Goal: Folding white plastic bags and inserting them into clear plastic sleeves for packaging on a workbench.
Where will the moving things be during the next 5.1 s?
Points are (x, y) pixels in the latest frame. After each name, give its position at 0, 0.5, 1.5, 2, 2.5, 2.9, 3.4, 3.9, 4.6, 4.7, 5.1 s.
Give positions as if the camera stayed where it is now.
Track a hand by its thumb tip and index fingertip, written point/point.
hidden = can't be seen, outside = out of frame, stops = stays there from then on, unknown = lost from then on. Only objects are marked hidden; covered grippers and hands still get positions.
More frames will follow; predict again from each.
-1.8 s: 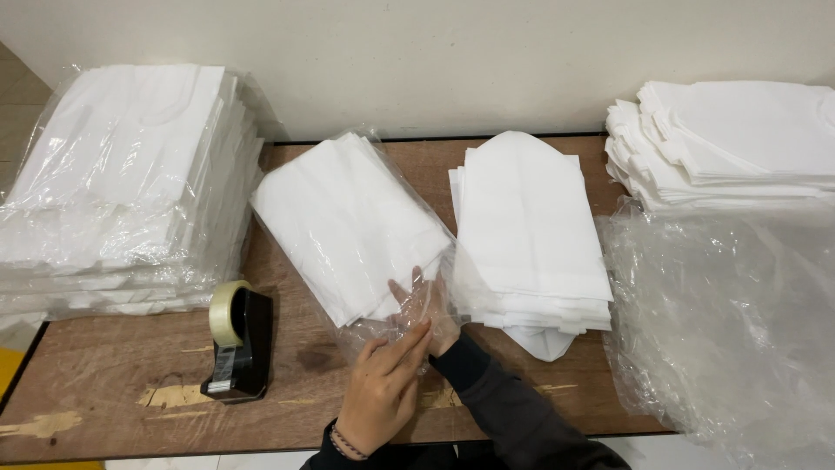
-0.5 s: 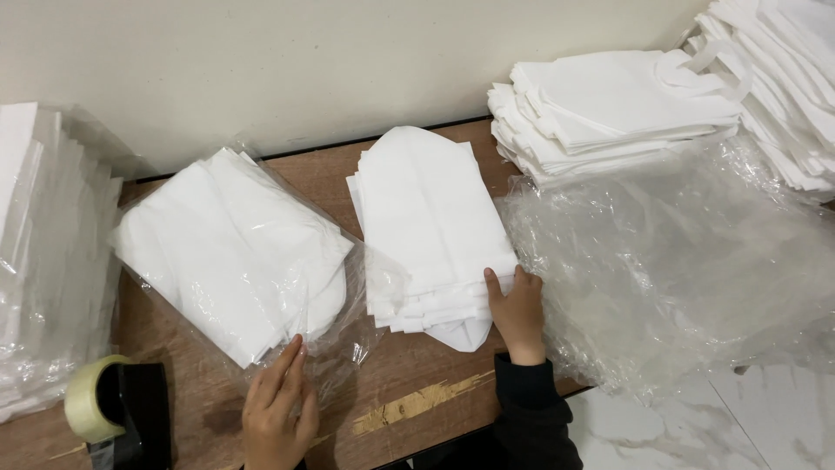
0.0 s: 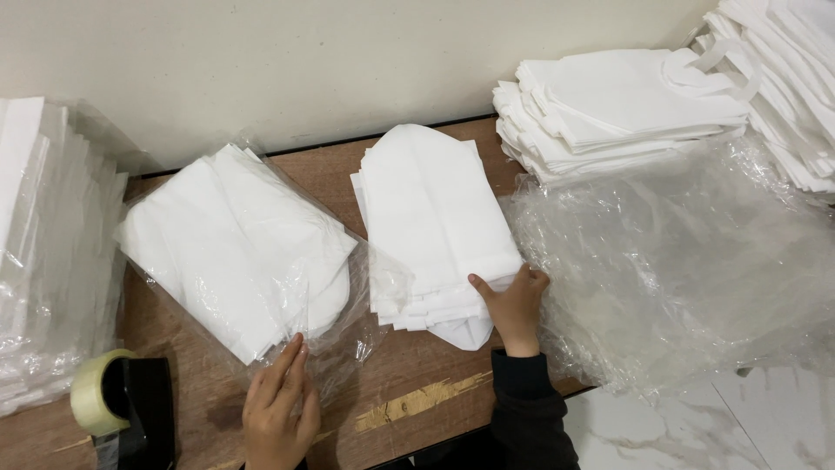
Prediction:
clear plastic sleeve of white bags: (245, 261) (243, 261) (247, 267) (244, 269) (250, 267) (246, 271) (239, 275) (232, 281) (234, 300) (234, 303) (240, 310)
folded white bag: (434, 213) (438, 212) (454, 258) (538, 292) (498, 392) (482, 404) (432, 372) (407, 360) (310, 327) (291, 319) (246, 296)
left hand: (307, 378)/(305, 350) (305, 380)/(304, 353) (308, 381)/(303, 354) (307, 360)/(306, 324) (315, 365)/(310, 321) (320, 371)/(318, 317) (320, 380)/(325, 326) (315, 382)/(327, 331) (324, 397)/(332, 346) (322, 402)/(331, 350) (331, 413)/(344, 359)
right hand: (470, 278)/(519, 269) (495, 265)/(505, 265) (503, 299)/(520, 285) (674, 366)/(673, 384) (676, 441)/(653, 424) (593, 402)/(588, 389) (511, 357)/(517, 333) (496, 388)/(488, 380) (402, 344)/(389, 333) (386, 338)/(376, 319) (330, 299)/(322, 321)

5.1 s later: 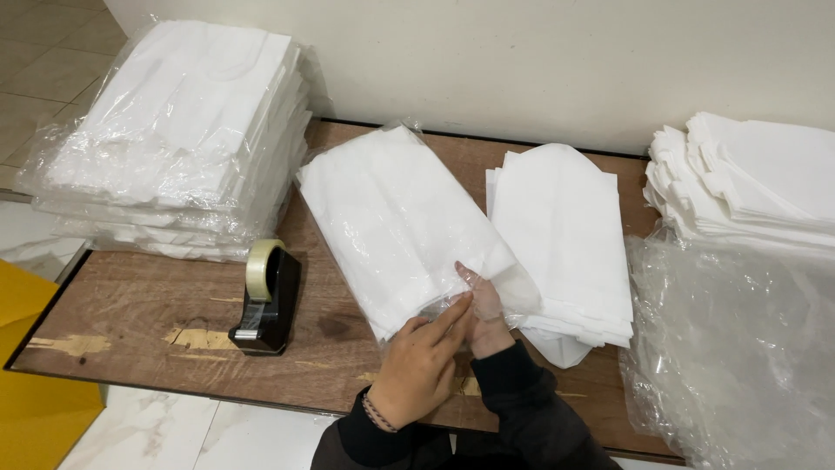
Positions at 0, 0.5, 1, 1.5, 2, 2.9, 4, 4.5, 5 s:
clear plastic sleeve of white bags: (404, 239) (399, 235) (399, 232) (399, 235) (396, 216) (411, 216) stops
folded white bag: (404, 232) (391, 228) (392, 225) (393, 230) (389, 208) stops
folded white bag: (561, 238) (561, 238) (561, 238) (561, 238) (561, 238) (561, 238) (561, 238) (580, 245) (572, 266)
left hand: (444, 353)/(473, 312) (443, 355)/(473, 317) (444, 353)/(467, 321) (441, 352)/(469, 315) (427, 341)/(460, 301) (439, 333)/(456, 299) (430, 332)/(442, 295) stops
right hand: (455, 265)/(443, 280) (481, 262)/(446, 281) (442, 279)/(447, 289) (423, 315)/(418, 303) (423, 308)/(403, 282) (425, 336)/(429, 318) (608, 315)/(637, 316) (665, 317)/(667, 313) (670, 322)/(666, 315)

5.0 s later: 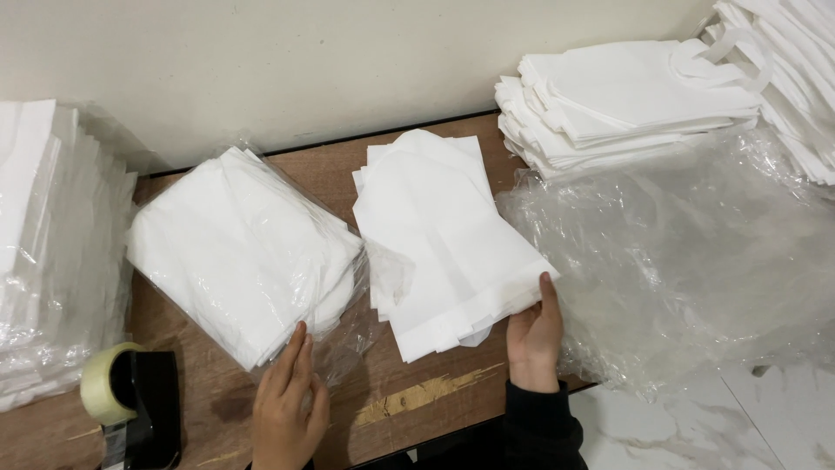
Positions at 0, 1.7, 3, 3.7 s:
clear plastic sleeve of white bags: (248, 261) (238, 266) (239, 268) (236, 278)
folded white bag: (446, 248) (484, 370) (450, 359) (393, 346)
left hand: (317, 378)/(310, 338) (306, 362)/(302, 318) (309, 371)/(314, 323) (321, 372)/(337, 324)
right hand: (535, 277)/(535, 267) (624, 397)/(600, 370) (530, 362)/(533, 354) (461, 368)/(464, 338)

